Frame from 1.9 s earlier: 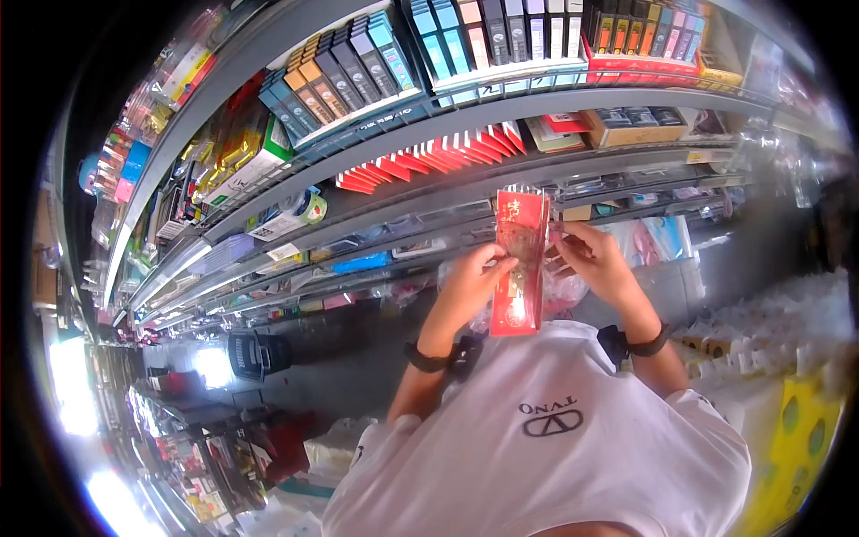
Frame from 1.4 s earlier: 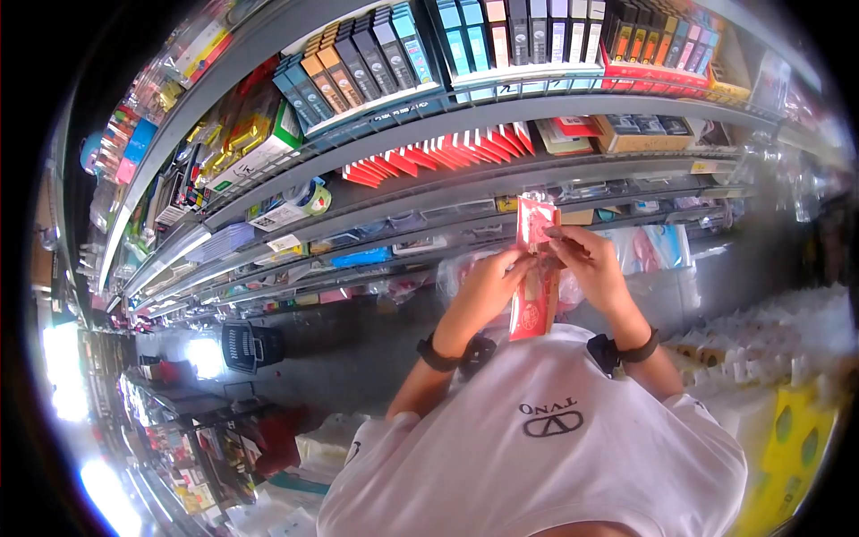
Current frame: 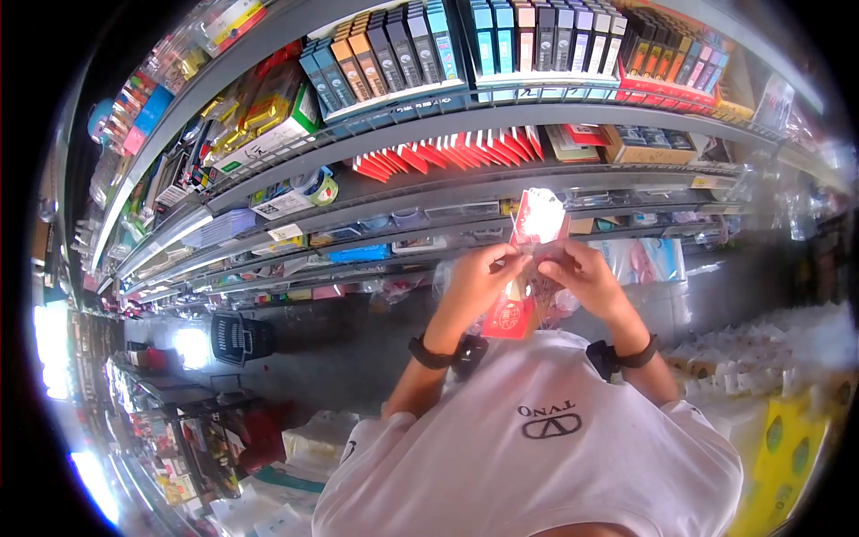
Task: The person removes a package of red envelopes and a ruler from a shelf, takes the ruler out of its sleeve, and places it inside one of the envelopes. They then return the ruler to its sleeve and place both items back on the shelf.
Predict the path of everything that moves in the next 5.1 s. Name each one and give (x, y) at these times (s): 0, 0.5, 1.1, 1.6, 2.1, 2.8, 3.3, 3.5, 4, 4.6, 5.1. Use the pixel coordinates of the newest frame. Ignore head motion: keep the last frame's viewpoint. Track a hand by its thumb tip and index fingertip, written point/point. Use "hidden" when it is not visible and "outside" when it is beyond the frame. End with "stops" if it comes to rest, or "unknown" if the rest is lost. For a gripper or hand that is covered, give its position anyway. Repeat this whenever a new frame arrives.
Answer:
red ruler-set sleeve with gold characters and yellow lining: (525, 264) (484, 252) (504, 229) (502, 217) (517, 233) (514, 228) (510, 218) (510, 215) (523, 209) (524, 210) (535, 217)
bunch of clear plastic rulers: (545, 273) (653, 269) (551, 232) (549, 232) (568, 220) (582, 207) (547, 212) (551, 210) (545, 205) (545, 205) hidden
left hand: (523, 262)/(517, 264) (482, 253)/(475, 242) (493, 246)/(496, 222) (496, 237)/(462, 199) (506, 242)/(506, 219) (511, 233)/(499, 215) (525, 225)/(489, 203) (526, 229)/(484, 196) (539, 230)/(504, 207) (535, 227)/(492, 193) (552, 237)/(508, 199)
right hand: (543, 267)/(538, 253) (669, 240)/(669, 247) (555, 241)/(557, 235) (554, 241)/(555, 237) (576, 232)/(572, 232) (581, 220)/(580, 213) (555, 229)/(559, 217) (557, 230)/(564, 219) (552, 234)/(560, 210) (555, 235)/(565, 208) (557, 232)/(559, 213)

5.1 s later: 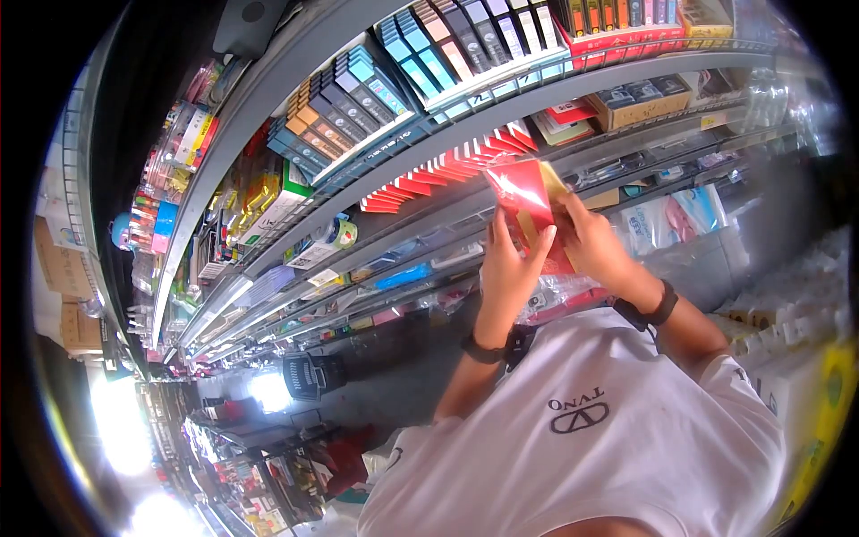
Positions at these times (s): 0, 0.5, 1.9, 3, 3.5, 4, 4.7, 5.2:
red ruler-set sleeve with gold characters and yellow lining: (533, 215) (555, 229) (555, 236) (532, 226) (505, 222) (529, 208) (539, 235) (545, 243)
left hand: (552, 232)/(503, 203) (536, 241)/(524, 212) (536, 249)/(526, 219) (521, 246)/(503, 213) (513, 242)/(500, 217) (529, 259)/(511, 230) (522, 277)/(519, 258) (521, 284)/(520, 260)
right hand: (559, 223)/(557, 203) (574, 225)/(562, 223) (581, 243)/(576, 228) (566, 240)/(555, 221) (580, 213)/(574, 196) (546, 253)/(539, 222) (546, 281)/(542, 253) (550, 274)/(549, 255)

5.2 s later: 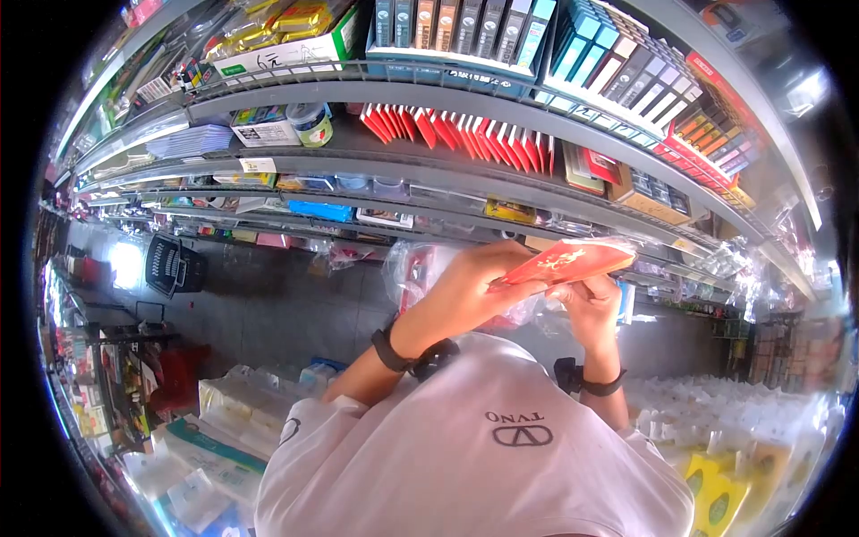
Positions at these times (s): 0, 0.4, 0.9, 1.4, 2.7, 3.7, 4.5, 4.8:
red ruler-set sleeve with gold characters and yellow lining: (564, 264) (570, 269) (553, 256) (512, 254) (581, 279) (542, 270) (574, 164) (560, 159)
left hand: (532, 290)/(538, 267) (527, 292)/(541, 272) (534, 286)/(540, 242) (474, 219)/(468, 209) (512, 256)/(514, 220) (494, 242)/(488, 214) (410, 254)/(411, 236) (393, 256)/(396, 242)
right hand: (545, 292)/(551, 275) (551, 286)/(552, 269) (547, 275)/(550, 260) (559, 271)/(560, 255) (636, 305)/(652, 307) (594, 298)/(597, 281) (575, 170)/(585, 156) (563, 152)/(575, 139)

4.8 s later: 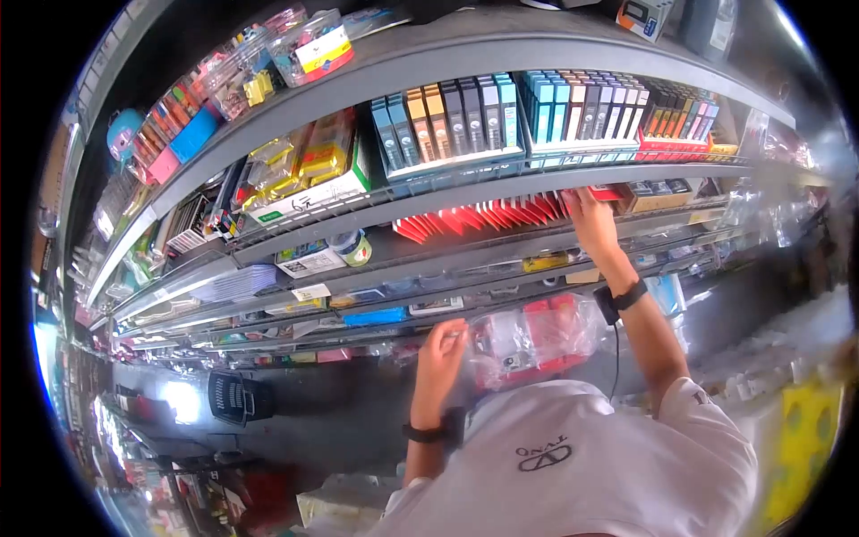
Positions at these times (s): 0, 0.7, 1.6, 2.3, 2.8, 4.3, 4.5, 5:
red ruler-set sleeve with beige panel: (605, 193) hidden (628, 220) (612, 272) (600, 281) (611, 298) (603, 292) (603, 308)
left hand: (463, 335)/(461, 323) (456, 349)/(454, 337) (534, 315)/(534, 308) (575, 272)/(568, 254) (555, 278)/(550, 264) (552, 288)/(545, 257) (561, 302)/(565, 272) (567, 302)/(572, 289)
right hand: (566, 195)/(571, 179) (587, 199)/(596, 179) (667, 257)/(669, 246) (672, 269)/(659, 260) (653, 280)/(640, 274) (664, 308)/(669, 295) (654, 297)/(650, 282) (641, 293)/(655, 256)

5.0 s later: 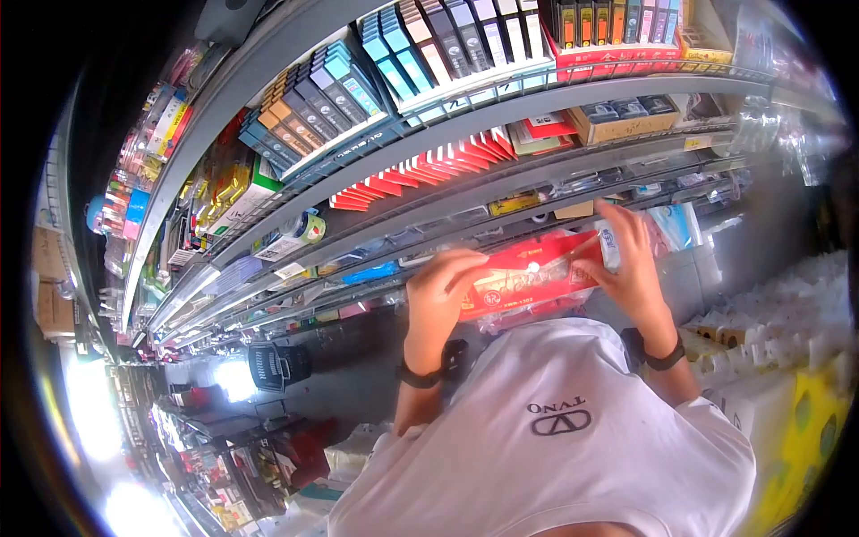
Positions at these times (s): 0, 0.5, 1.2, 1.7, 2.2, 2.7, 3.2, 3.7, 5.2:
red ruler-set sleeve with beige panel: (533, 273) (523, 267) (527, 236) (534, 241) (541, 240) (531, 227) (540, 234) (548, 232) (481, 225)
clear stencil ruler and protractor bunch: hidden hidden hidden hidden hidden hidden hidden (550, 251) (591, 216)
left hand: (481, 271)/(480, 257) (474, 263)/(447, 222) (515, 258)/(517, 239) (507, 250)/(499, 219) (535, 273)/(515, 223) (538, 261)/(510, 212) (517, 254)/(504, 217) (543, 265)/(519, 219) (478, 240)/(475, 242)
right hand: (583, 254)/(599, 207) (567, 272)/(556, 242) (580, 249)/(581, 232) (569, 266)/(556, 246) (563, 274)/(552, 256) (554, 268)/(556, 228) (583, 245)/(588, 230) (557, 270)/(557, 239) (602, 235)/(600, 225)

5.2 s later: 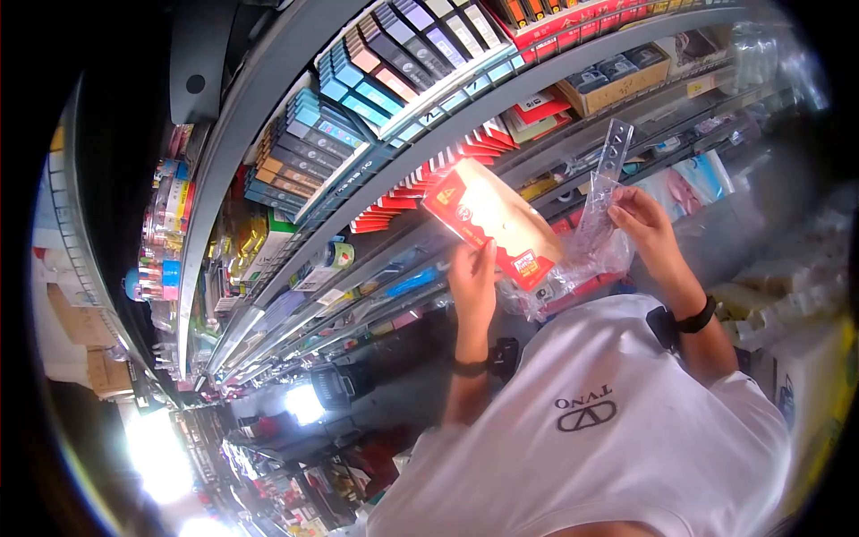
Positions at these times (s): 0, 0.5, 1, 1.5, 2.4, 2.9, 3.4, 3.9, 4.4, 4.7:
red ruler-set sleeve with beige panel: (491, 224) (515, 233) (540, 226) (541, 230) (521, 237) (511, 232) (527, 244) (509, 245) (539, 219) (538, 225)
clear stencil ruler and protractor bunch: (600, 192) (603, 198) (585, 234) (592, 213) (604, 214) (584, 236) (590, 219) (609, 217) (601, 214) (595, 215)
left hand: (490, 240)/(490, 242) (514, 248)/(508, 223) (547, 245)/(544, 234) (559, 256)/(553, 251) (521, 246)/(516, 252) (512, 238)/(506, 246) (515, 254)/(513, 243) (500, 249)/(496, 234) (555, 250)/(550, 226) (540, 239)/(546, 232)
right hand: (614, 210)/(611, 200) (619, 205)/(612, 200) (585, 249)/(588, 219) (590, 240)/(598, 216) (597, 236)/(605, 220) (580, 259)/(592, 240) (584, 242)/(590, 222) (608, 222)/(610, 209) (594, 235)/(597, 220) (596, 238)/(596, 222)

